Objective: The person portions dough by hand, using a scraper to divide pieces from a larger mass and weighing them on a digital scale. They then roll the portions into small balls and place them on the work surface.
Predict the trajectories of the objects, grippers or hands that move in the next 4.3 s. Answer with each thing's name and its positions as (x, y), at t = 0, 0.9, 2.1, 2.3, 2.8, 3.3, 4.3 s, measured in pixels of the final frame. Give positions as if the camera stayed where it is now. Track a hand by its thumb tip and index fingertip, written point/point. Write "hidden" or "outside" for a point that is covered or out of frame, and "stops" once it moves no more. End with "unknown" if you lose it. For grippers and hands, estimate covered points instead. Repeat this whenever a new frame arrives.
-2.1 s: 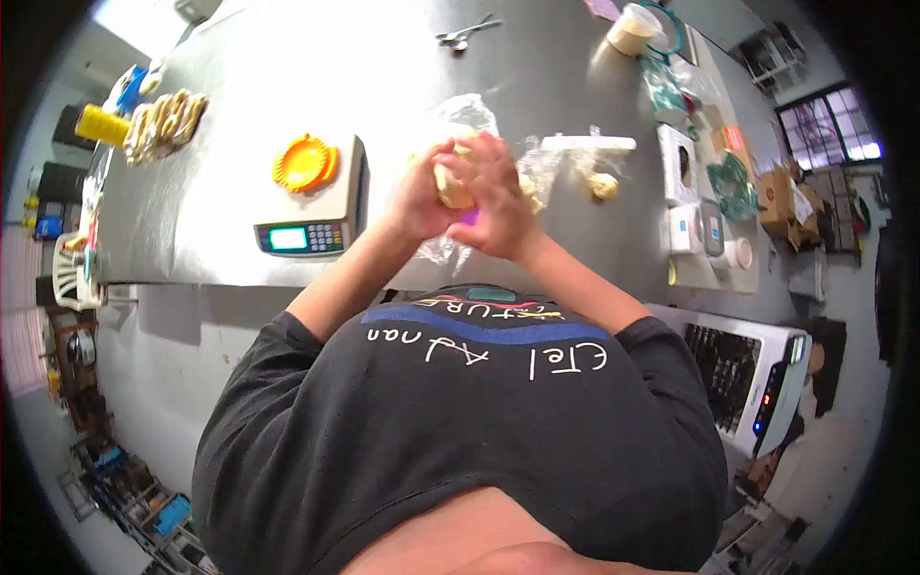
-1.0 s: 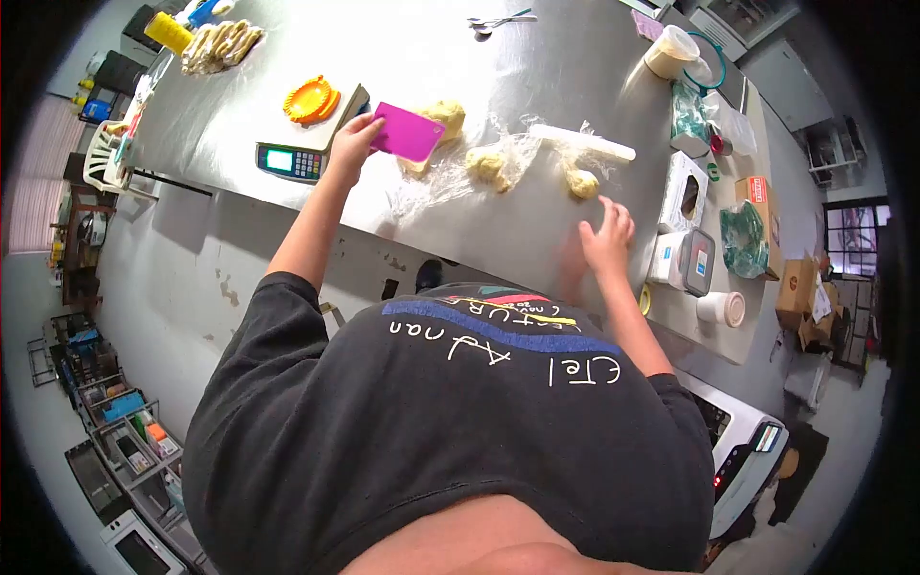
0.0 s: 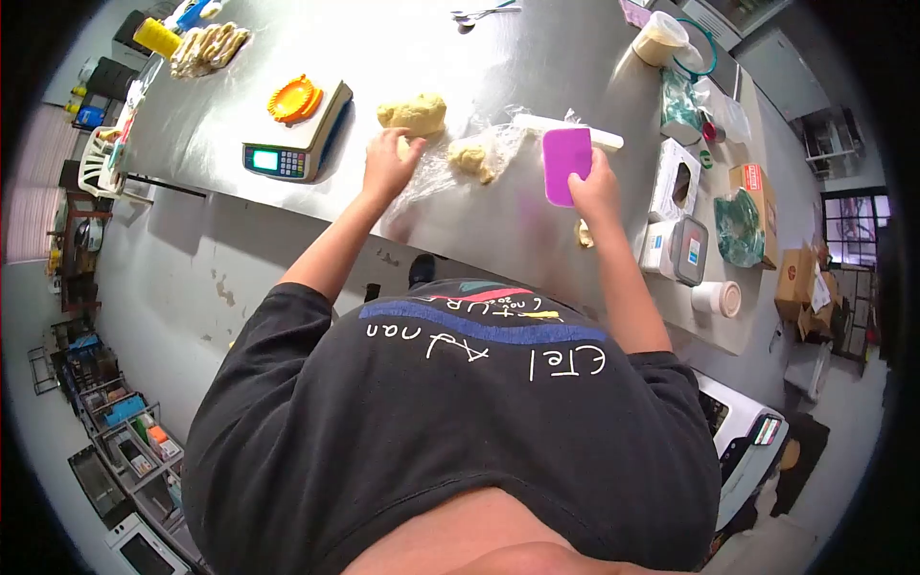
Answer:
purple plastic dough scraper: (566, 165) (498, 159) (502, 177) (494, 165) stops
clear plastic wrap sheet: (486, 152) (476, 182) (444, 148) (451, 111) stops
left hand: (423, 143)/(405, 131) (497, 267)/(497, 265) (442, 220)/(459, 221) (461, 154)/(475, 136) (461, 159)/(475, 140) stops
right hand: (577, 173)/(584, 152) (496, 169)/(500, 148) (503, 176)/(523, 164) (495, 168)/(516, 157) (491, 157)/(503, 148) (484, 158)/(495, 154) (503, 162)/(512, 151)

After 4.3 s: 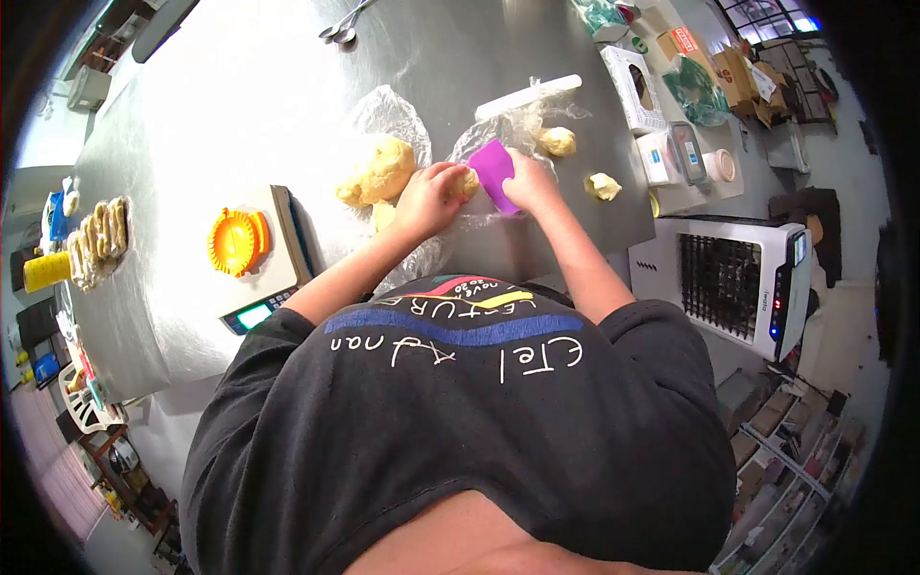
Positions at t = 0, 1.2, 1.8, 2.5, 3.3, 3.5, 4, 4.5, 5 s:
purple plastic dough scraper: (494, 177) (439, 168) (459, 165) (363, 231) (377, 233) (383, 199) (499, 157) (517, 153) (425, 168)
small dough portion: hidden hidden hidden (263, 247) (341, 259) (335, 230) (266, 252) (225, 268) (225, 268)
left hand: (460, 199)/(463, 171) (374, 148)/(427, 150) (185, 236)/(216, 238) (267, 254)/(265, 228) (363, 241)/(347, 223) (319, 235)/(322, 213) (257, 239)/(239, 232) (379, 289)/(379, 282) (227, 262)/(211, 245)
right hand: (504, 173)/(501, 154) (466, 167)/(460, 134) (475, 166)/(462, 133) (385, 233)/(370, 217) (403, 233)/(364, 221) (405, 199)/(374, 190) (510, 159)/(503, 150) (525, 159)/(508, 143) (440, 175)/(413, 150)

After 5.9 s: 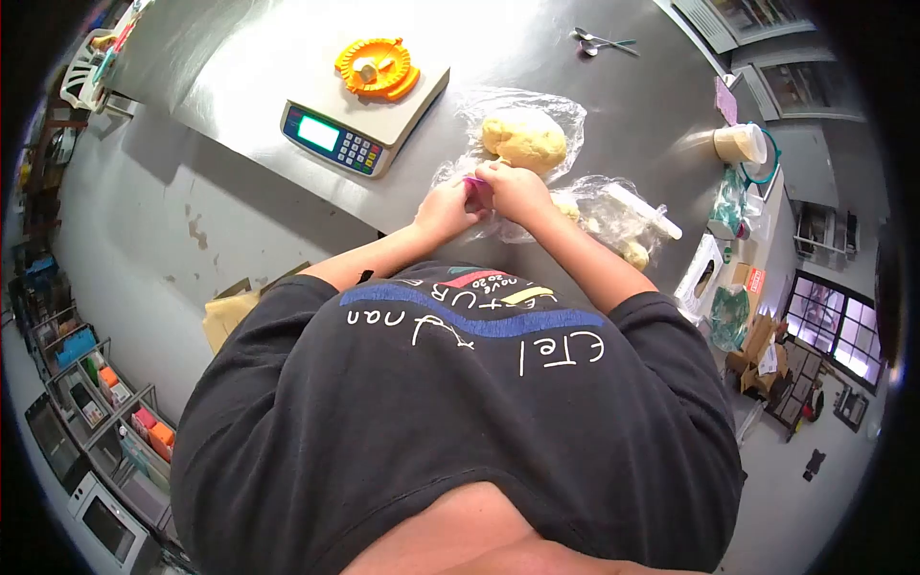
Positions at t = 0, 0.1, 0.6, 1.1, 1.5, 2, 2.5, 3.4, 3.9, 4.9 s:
purple plastic dough scraper: (476, 188) (477, 183) (514, 185) (542, 190) (512, 214) (506, 267) (508, 269) (511, 265) (542, 249) (576, 218)
wedge-shaped dough chunk: (488, 187) (487, 187) (484, 188) (492, 174) (492, 174) (498, 168) (498, 171) (488, 171) stops
left hand: (485, 214)/(476, 194) (487, 215)/(475, 186) (476, 222)/(474, 199) (450, 201)/(448, 184) (390, 57)/(379, 33) (480, 204)/(502, 194) (479, 208)/(502, 197) (446, 150)/(440, 171) (469, 161)/(477, 158) (523, 192)/(524, 169)
right hand: (489, 191)/(484, 184) (488, 186)/(482, 177) (525, 188)/(515, 165) (555, 196)/(548, 167) (529, 216)/(504, 192) (520, 271)/(499, 259) (519, 276)/(501, 264) (531, 270)/(503, 250) (561, 260)/(538, 234) (585, 235)/(584, 204)

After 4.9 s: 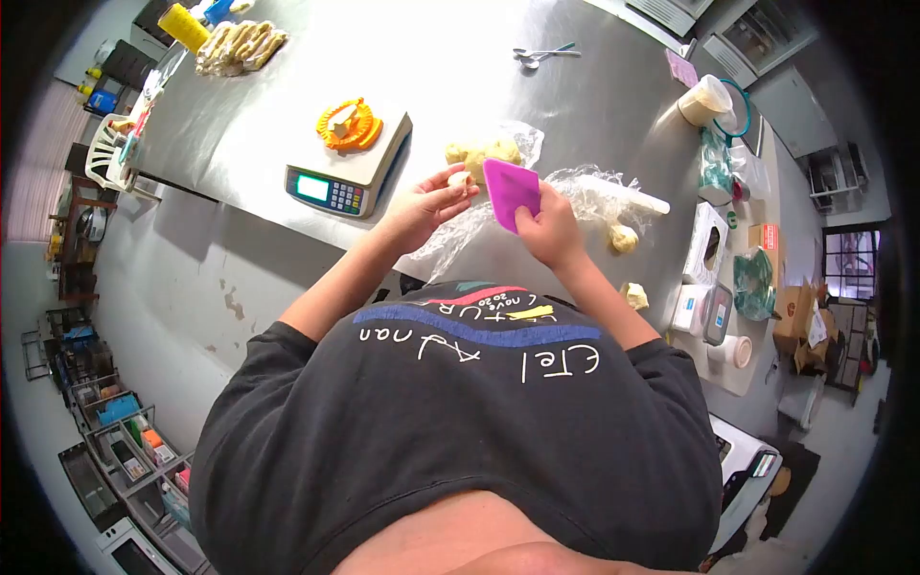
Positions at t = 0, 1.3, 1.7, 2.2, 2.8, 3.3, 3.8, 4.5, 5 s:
purple plastic dough scraper: (512, 194) (437, 166) (470, 168) (481, 172) (478, 175) (455, 185) (442, 213) (458, 209) (463, 211)
small dough portion: (341, 125) (341, 125) (341, 125) (341, 125) (341, 125) (341, 125) (339, 118) (348, 99) (377, 125)
left hand: (460, 186)/(465, 171) (408, 165)/(413, 158) (358, 124)/(371, 123) (330, 111)/(336, 103) (274, 104)/(286, 92) (308, 142)/(315, 133) (341, 119)/(329, 95) (352, 100)/(348, 93) (381, 91)/(382, 111)
right hand: (524, 207)/(516, 180) (426, 171)/(433, 144) (457, 173)/(463, 146) (470, 176)/(476, 149) (465, 178)/(467, 154) (453, 189)/(448, 163) (447, 214)/(432, 198) (469, 196)/(473, 157) (469, 179)/(473, 145)

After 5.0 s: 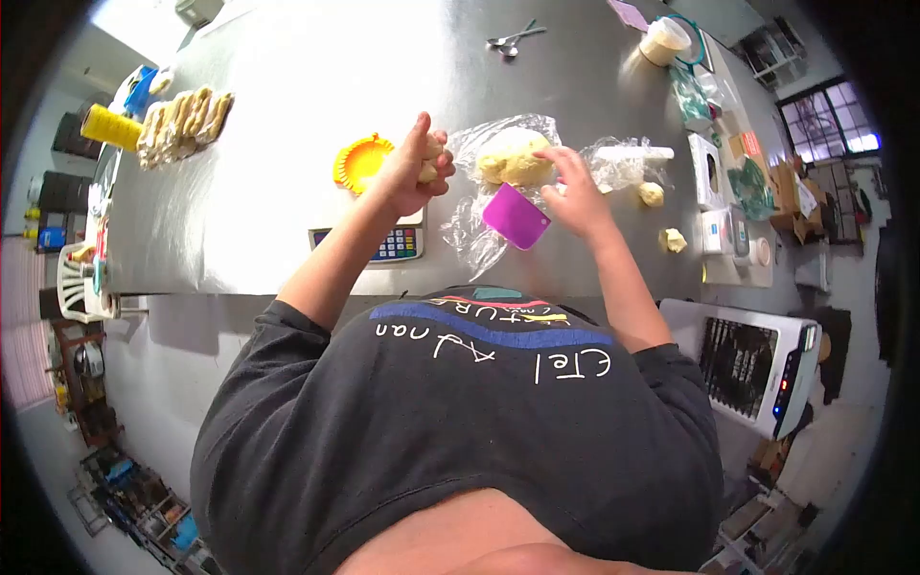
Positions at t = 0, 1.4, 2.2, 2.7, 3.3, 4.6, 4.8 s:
purple plastic dough scraper: (516, 217) (516, 217) (499, 210) (485, 209) (504, 219) (587, 182) (616, 164)
small dough portion: (430, 158) hidden hidden (660, 255) (671, 252) stops
left hand: (432, 120)/(439, 142) (707, 230)/(709, 225) (568, 200)/(548, 186) (494, 227)/(458, 212) (503, 231)/(492, 222) (582, 230)/(579, 214) (566, 236)/(559, 216)
right hand: (548, 191)/(539, 156) (718, 268)/(727, 215) (660, 245)/(663, 245) (644, 256)/(648, 235) (536, 236)/(533, 187) (618, 184)/(631, 138) (641, 170)/(656, 127)

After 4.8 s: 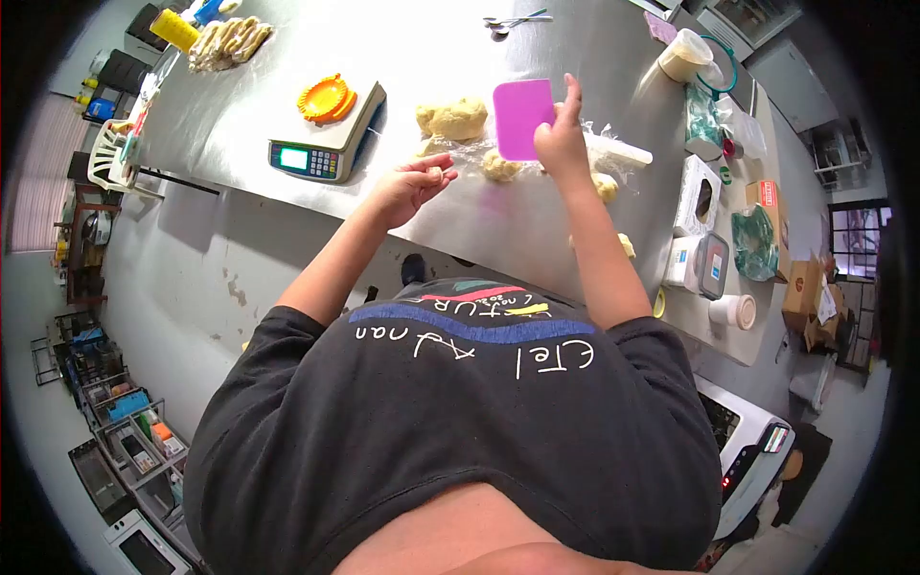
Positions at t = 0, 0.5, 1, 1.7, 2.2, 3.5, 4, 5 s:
purple plastic dough scraper: (525, 119) (585, 162) (607, 199) (573, 243) (565, 241) (549, 162) (563, 181) (566, 172)
medium round dough lump: (499, 167) (499, 167) (505, 166) (502, 161) (502, 161) (502, 161) (502, 145) (533, 172)
clear plastic wrap sheet: (528, 151) (528, 151) (528, 151) (523, 158) (488, 171) (508, 174) (525, 146) (525, 146)
left hand: (440, 176)/(449, 161) (407, 164)/(413, 144) (522, 154)/(521, 138) (536, 196)/(540, 194) (404, 100)/(406, 93) (524, 234)/(537, 226) (512, 159)/(502, 123) (530, 186)/(525, 162)
right hand: (547, 126)/(572, 81) (609, 166)/(607, 136) (615, 186)/(617, 175) (563, 231)/(561, 210) (558, 231)/(559, 205) (553, 168)/(560, 142) (570, 179)/(578, 158) (573, 176)/(576, 153)

